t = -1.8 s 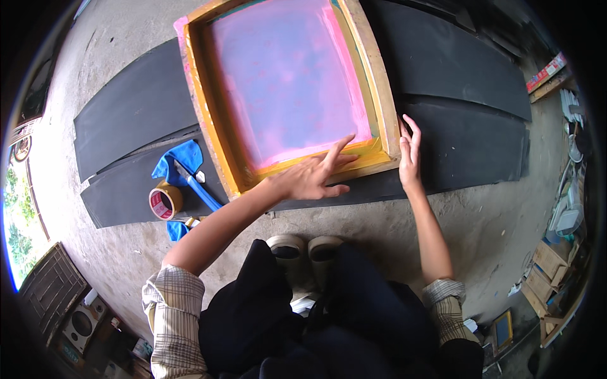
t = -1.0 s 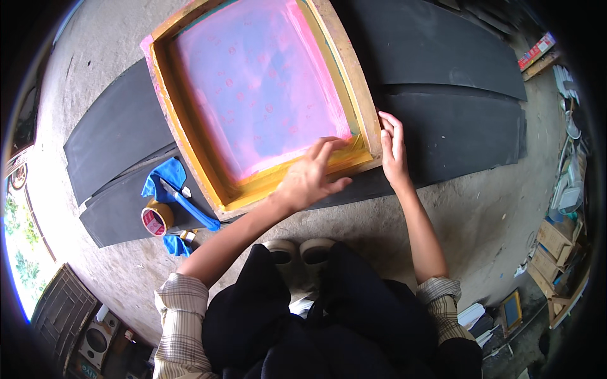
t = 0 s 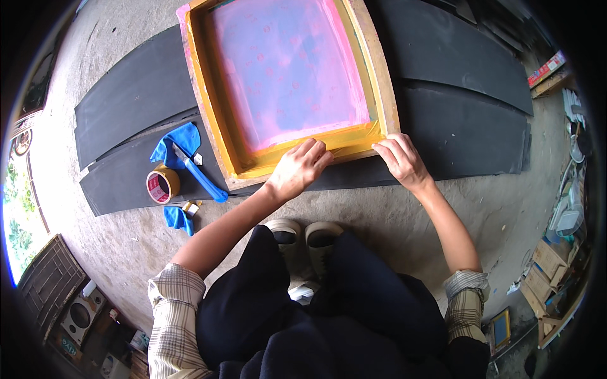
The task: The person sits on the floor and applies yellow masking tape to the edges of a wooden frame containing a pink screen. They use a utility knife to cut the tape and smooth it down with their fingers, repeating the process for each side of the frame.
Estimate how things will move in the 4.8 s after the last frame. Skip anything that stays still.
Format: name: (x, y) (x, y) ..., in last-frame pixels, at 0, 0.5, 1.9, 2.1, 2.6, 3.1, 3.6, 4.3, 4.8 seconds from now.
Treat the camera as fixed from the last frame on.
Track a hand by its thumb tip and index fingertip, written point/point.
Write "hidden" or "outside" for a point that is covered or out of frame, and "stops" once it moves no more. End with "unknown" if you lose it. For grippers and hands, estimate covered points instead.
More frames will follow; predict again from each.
left hand: (323, 164)/(327, 157) (324, 147)/(330, 136) (365, 142)/(366, 133) (377, 143)/(373, 136) (341, 156)/(344, 142) (340, 147)/(364, 139) (355, 141)/(380, 128) (318, 195)/(325, 150) (332, 202)/(330, 157)
right hand: (383, 151)/(378, 144) (380, 152)/(378, 146) (398, 141)/(398, 132) (394, 139)/(395, 131) (396, 142)/(397, 134) (396, 142)/(395, 134) (397, 139)/(397, 132) (336, 178)/(346, 136) (345, 164)/(362, 129)

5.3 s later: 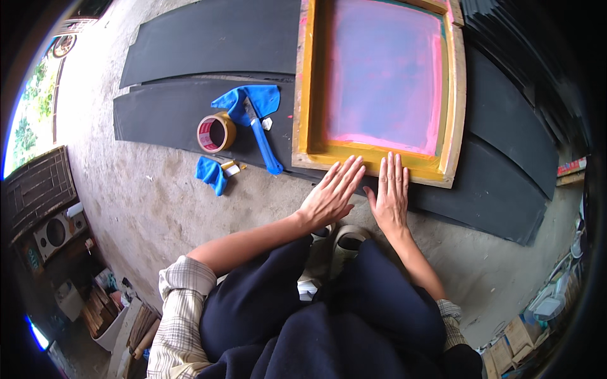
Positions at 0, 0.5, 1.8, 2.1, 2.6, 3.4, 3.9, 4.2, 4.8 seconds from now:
left hand: (353, 209)/(361, 168) (334, 185)/(328, 149) (311, 166)/(298, 164) (310, 158)/(301, 157) (305, 158)/(298, 156) (296, 157)/(289, 155) (299, 155)/(292, 151) (322, 157)/(291, 141) (302, 163)/(286, 155)
right hand: (368, 187)/(386, 158) (365, 178)/(374, 155) (326, 156)/(324, 153) (316, 158)/(316, 153) (312, 157)/(314, 154) (315, 163)/(317, 152) (315, 150)/(321, 147) (340, 158)/(332, 152) (310, 162)/(311, 163)

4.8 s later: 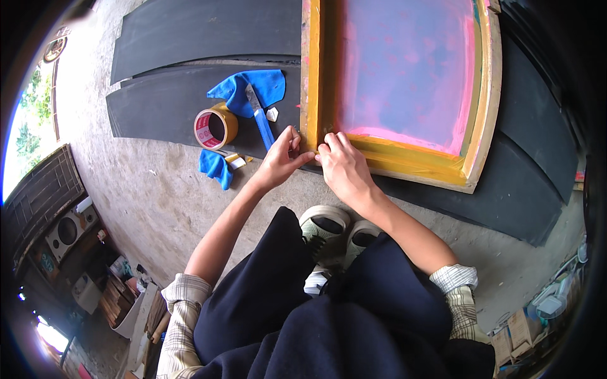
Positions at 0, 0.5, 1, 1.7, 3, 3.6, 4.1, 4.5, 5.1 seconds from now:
left hand: (314, 156)/(295, 147) (322, 149)/(296, 141) (318, 145)/(298, 136) (315, 147)/(301, 143) (315, 151)/(299, 145) (315, 149)/(300, 143) (310, 153)/(317, 128) (352, 145)/(384, 150) (410, 164)/(441, 164)
right hand: (322, 156)/(324, 156) (334, 152)/(333, 147) (419, 163)/(418, 156) (325, 152)/(332, 146) (340, 118)/(339, 103) (377, 153)/(374, 140) (400, 159)/(402, 156) (483, 160)/(496, 151) (474, 160)/(487, 147)

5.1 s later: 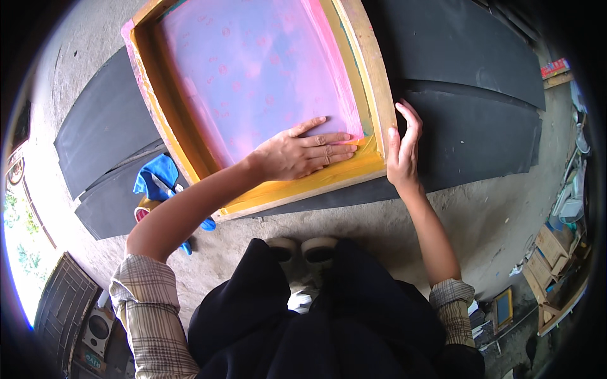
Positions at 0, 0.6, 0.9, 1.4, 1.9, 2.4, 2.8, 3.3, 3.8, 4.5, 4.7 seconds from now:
wooden frame with pink screen: (256, 87) (256, 87) (256, 87) (256, 87) (256, 87) (256, 87) (256, 87) (256, 87) (256, 87) (226, 94) (193, 109)
left hand: (321, 170)/(354, 154) (338, 165)/(365, 146) (345, 168)/(369, 142) (348, 203)/(367, 157) (323, 213)/(338, 176) (301, 179)/(298, 172) (344, 172)/(333, 167) (381, 151)/(369, 141) (264, 206)/(253, 178) (236, 190)/(262, 173) (255, 195)/(266, 165)
right hand: (392, 128)/(401, 106) (392, 127)/(400, 104) (392, 125)/(401, 103) (388, 123)/(396, 101) (388, 119)/(398, 99) (387, 119)/(396, 99) (387, 122)/(397, 102) (388, 115)/(396, 96) (393, 105)/(402, 85) (372, 100)/(394, 69) (369, 133)/(409, 88)

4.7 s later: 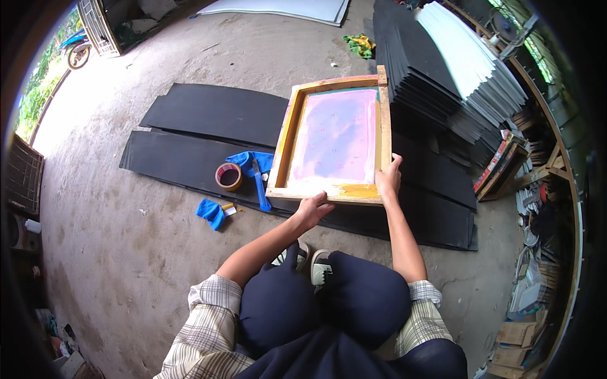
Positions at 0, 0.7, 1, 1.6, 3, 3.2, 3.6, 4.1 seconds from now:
wooden frame with pink screen: (334, 138) (390, 44) (362, 115) (350, 171) (343, 164) stops
roll of yellow tape: (229, 176) (229, 176) (229, 176) (229, 176) (231, 170) (265, 135) (318, 109) (301, 135)
left hand: (323, 189)/(325, 189) (298, 73)/(289, 72) (298, 118)/(290, 105) (296, 165)/(293, 151) (237, 184)/(237, 178) (264, 161)/(267, 154) (300, 148)/(318, 143) (293, 172)/(297, 162)
right hand: (380, 169)/(392, 156) (489, 106)/(479, 100) (425, 154)/(425, 153) (383, 215)/(384, 218) (323, 197)/(323, 201) (331, 157)/(326, 150) (382, 113)/(368, 89) (347, 128)/(350, 125)

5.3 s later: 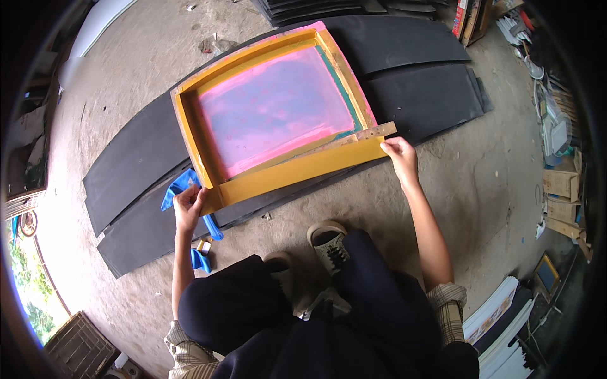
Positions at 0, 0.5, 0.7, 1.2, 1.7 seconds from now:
right hand: (382, 143)/(384, 143) (364, 129)/(368, 129) (364, 130)/(369, 131) (364, 129)/(370, 130) (367, 129)/(384, 123)

